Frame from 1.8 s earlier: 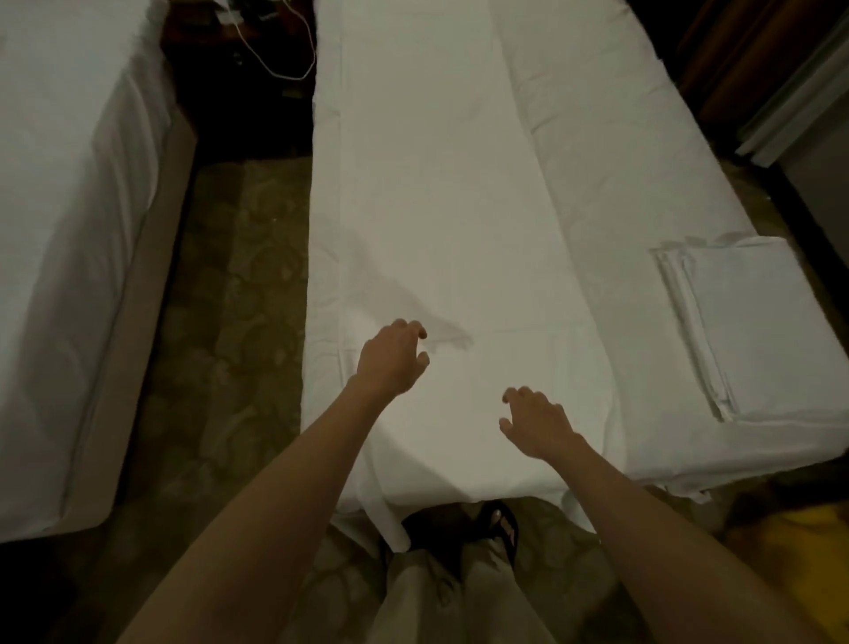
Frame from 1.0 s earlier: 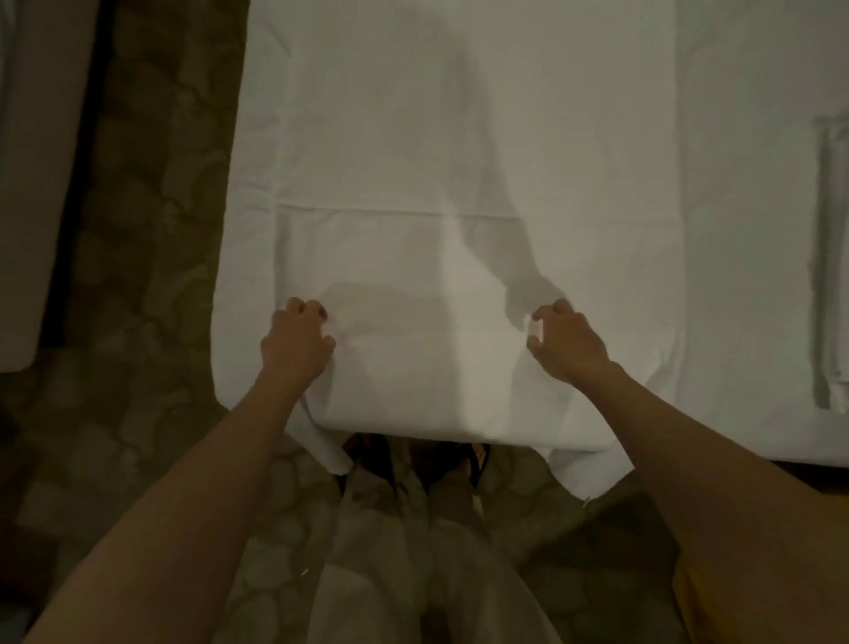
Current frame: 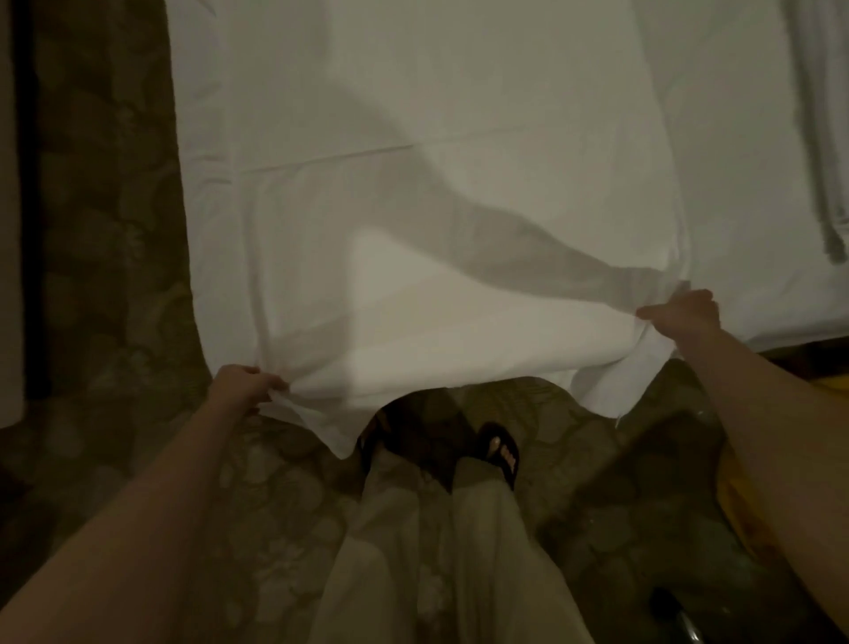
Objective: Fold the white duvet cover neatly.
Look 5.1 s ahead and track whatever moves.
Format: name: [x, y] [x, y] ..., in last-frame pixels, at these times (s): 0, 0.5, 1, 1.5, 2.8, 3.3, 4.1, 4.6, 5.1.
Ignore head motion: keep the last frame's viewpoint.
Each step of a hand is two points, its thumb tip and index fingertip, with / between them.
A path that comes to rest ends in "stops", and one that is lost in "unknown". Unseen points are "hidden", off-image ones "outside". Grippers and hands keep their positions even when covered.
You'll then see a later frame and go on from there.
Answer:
white duvet cover: [444, 146] [460, 137] outside outside [388, 155] [386, 197] [386, 171] outside outside
left hand: [285, 387]/[266, 386] [300, 386]/[272, 388] [259, 276]/[241, 275] [300, 259]/[311, 231] [274, 345]/[316, 370] [273, 357]/[315, 387] [228, 398]/[307, 401] [431, 167]/[423, 226] [278, 61]/[353, 63]
right hand: [631, 311]/[687, 299] [644, 319]/[692, 295] [389, 252]/[394, 210] [361, 190]/[383, 173] [292, 367]/[307, 372] [331, 414]/[325, 413] [336, 422]/[342, 410] [370, 209]/[376, 198] [238, 34]/[269, 43]

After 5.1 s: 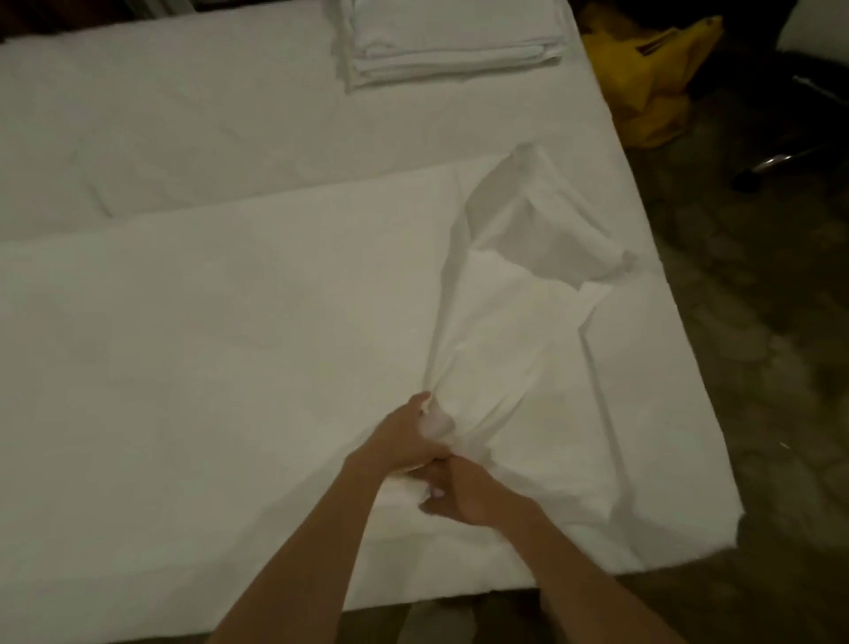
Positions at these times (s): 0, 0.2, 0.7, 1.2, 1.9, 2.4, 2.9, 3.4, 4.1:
white duvet cover: [252, 378] [266, 373] [264, 362] [128, 380] [197, 370] [250, 350] [289, 331] [280, 315] [210, 342]
left hand: [460, 453]/[429, 392] [463, 473]/[436, 390] [470, 500]/[453, 423] [313, 406]/[307, 381] [231, 463]/[227, 484] [251, 253]/[251, 275] [249, 197]/[244, 181] [264, 320]/[257, 330] [269, 487]/[252, 493]
right hand: [423, 499]/[411, 476] [492, 414]/[488, 418] [529, 250]/[568, 268] [315, 151]/[329, 124] [381, 257]/[398, 237] [411, 247]/[418, 223] [412, 166]/[419, 139] [438, 163]/[441, 148] [444, 442]/[442, 399]

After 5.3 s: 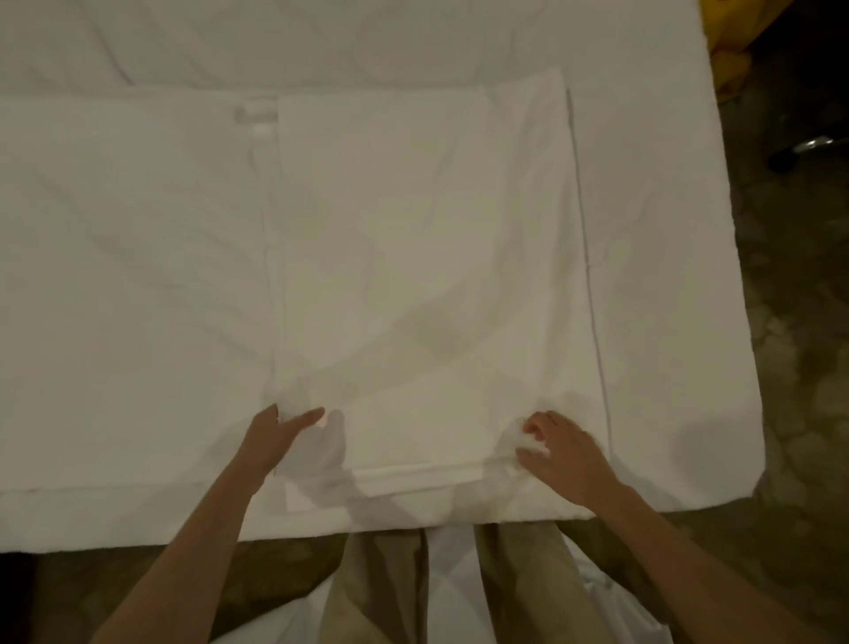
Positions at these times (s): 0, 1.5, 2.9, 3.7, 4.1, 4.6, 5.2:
white duvet cover: [252, 292] [302, 281] [312, 280] [287, 284] [83, 292] outside outside
left hand: [325, 409]/[311, 408] [296, 123]/[284, 128] [546, 274]/[510, 277] [517, 354]/[507, 339] [436, 375]/[437, 334] [67, 350]/[98, 318] outside
right hand: [516, 448]/[524, 432] [365, 93]/[369, 99] [553, 277]/[518, 285] [519, 201]/[529, 197] [429, 158]/[421, 142] [97, 40]/[96, 24] outside

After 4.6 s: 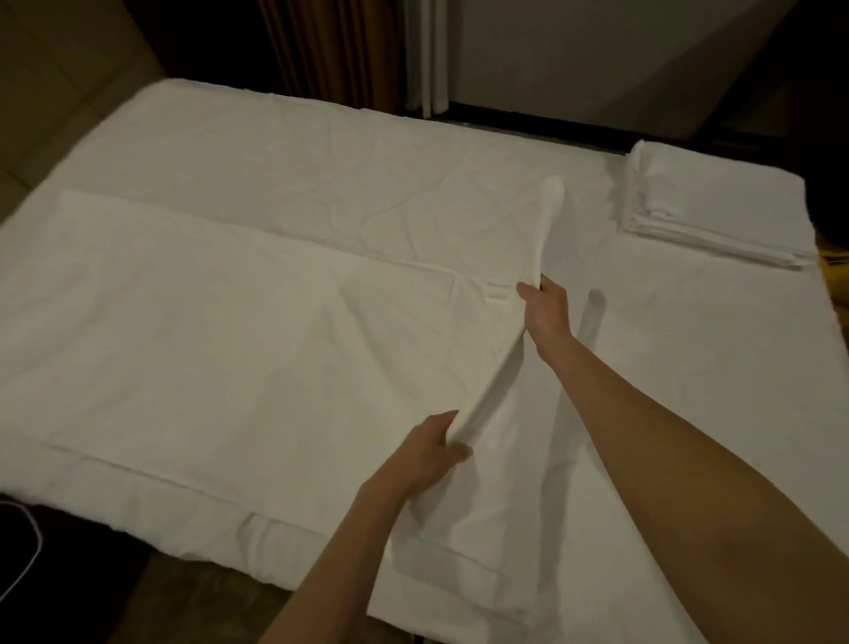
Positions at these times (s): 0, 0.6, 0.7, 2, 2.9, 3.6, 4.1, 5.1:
white duvet cover: [285, 378] [228, 361] [226, 356] [275, 365] [269, 357] [269, 363] [270, 364] [179, 332]
left hand: [468, 450]/[474, 433] [236, 426]/[245, 412] [223, 422]/[228, 414] [229, 437]/[217, 429] [246, 382]/[236, 393] [231, 440]/[223, 446] [218, 469]/[201, 472] [61, 222]/[87, 212]
right hand: [518, 292]/[509, 280] [303, 258]/[317, 237] [278, 285]/[308, 267] [289, 495]/[294, 503] [438, 419]/[463, 419] [462, 445]/[472, 455] [443, 500]/[451, 504] [132, 258]/[183, 246]

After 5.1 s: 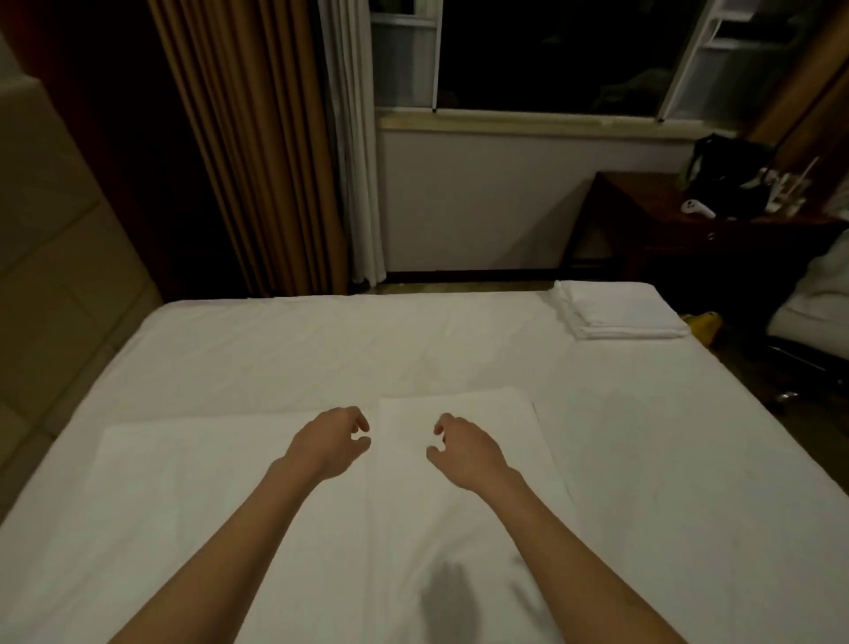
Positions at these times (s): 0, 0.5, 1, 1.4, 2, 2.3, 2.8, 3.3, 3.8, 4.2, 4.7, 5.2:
white duvet cover: [345, 511] [345, 511] [345, 511] [344, 527] [355, 520] [356, 521] [297, 505] [205, 535] [220, 543] [224, 536] [224, 536] [234, 538]
left hand: [368, 433]/[365, 423] [327, 488]/[325, 478] [385, 494]/[384, 482] [385, 519]/[369, 512] [393, 531]/[374, 501] [404, 542]/[383, 507] [407, 455]/[416, 462] [203, 512]/[224, 520] [193, 621]/[196, 620] [230, 516]/[228, 524] [224, 550]/[219, 561] [199, 615]/[202, 631]
right hand: [427, 443]/[437, 426] [380, 477]/[391, 465] [418, 501]/[424, 492] [429, 521]/[431, 515] [521, 509]/[558, 502] [541, 499]/[566, 505] [404, 456]/[413, 442] [202, 531]/[214, 489] [357, 513]/[384, 498] [373, 488]/[392, 487] [377, 467]/[385, 452] [290, 522]/[298, 508]

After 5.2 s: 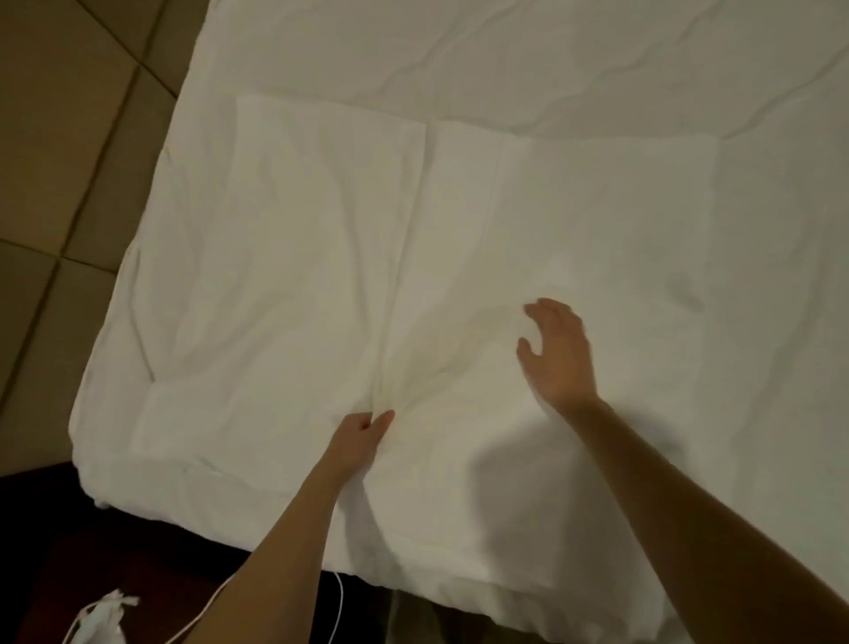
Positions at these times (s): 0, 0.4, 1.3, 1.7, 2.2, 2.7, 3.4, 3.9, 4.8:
white duvet cover: [431, 325] [428, 331] [439, 344] [444, 336] [458, 316] [457, 316] [454, 332] [325, 334] [266, 282]
left hand: [394, 414]/[397, 431] [437, 433]/[424, 401] [431, 442]/[412, 426] [435, 276]/[432, 280] [465, 168]/[453, 177] [464, 191]/[439, 193] [606, 381]/[542, 334] [425, 371]/[450, 328] [128, 381]/[153, 376]
right hand: [524, 340]/[530, 316] [659, 398]/[676, 411] [645, 504]/[654, 496] [694, 254]/[702, 270] [685, 172]/[701, 190] [717, 225]/[711, 249] [677, 356]/[684, 357] [400, 212]/[418, 233] [352, 256]/[360, 232]

